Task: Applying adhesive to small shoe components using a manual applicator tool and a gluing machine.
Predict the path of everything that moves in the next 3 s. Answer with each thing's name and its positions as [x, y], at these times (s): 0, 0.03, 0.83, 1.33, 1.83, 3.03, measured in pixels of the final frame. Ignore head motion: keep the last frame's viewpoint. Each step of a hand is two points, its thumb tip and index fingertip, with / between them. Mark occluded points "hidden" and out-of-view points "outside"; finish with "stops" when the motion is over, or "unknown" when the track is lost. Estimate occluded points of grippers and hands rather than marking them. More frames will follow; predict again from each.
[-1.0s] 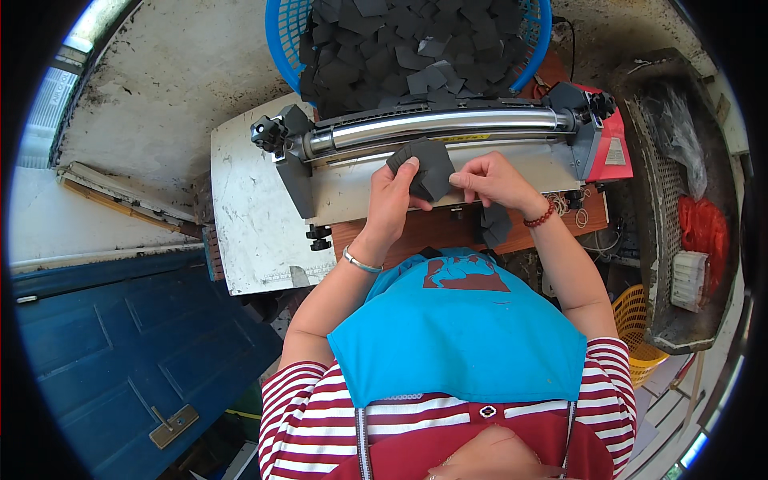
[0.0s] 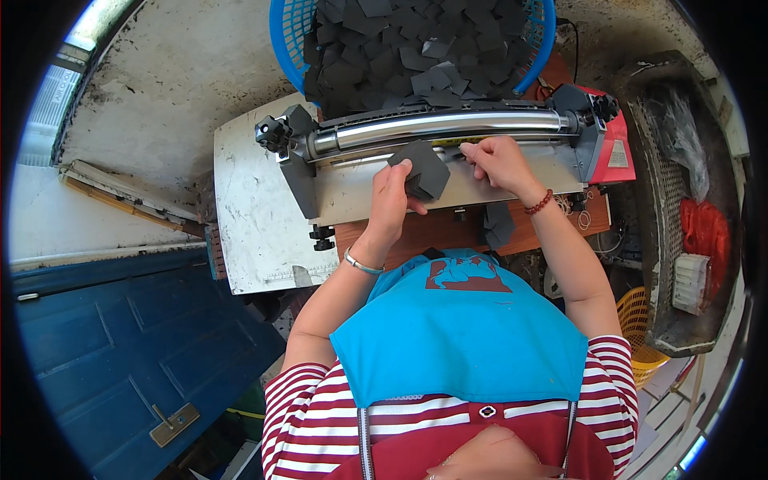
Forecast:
dark gray shoe piece: hidden hidden [439, 179] [438, 177] [455, 153] hidden
left hand: [405, 161]/[423, 163] [405, 161]/[424, 163] [409, 163]/[426, 174] [413, 163]/[427, 174] [403, 168]/[416, 181] [420, 179]/[432, 187]
right hand: [463, 148]/[473, 166] [459, 154]/[469, 171] [452, 169]/[463, 186] [452, 165]/[463, 181] [467, 163]/[481, 178] [453, 168]/[454, 181]

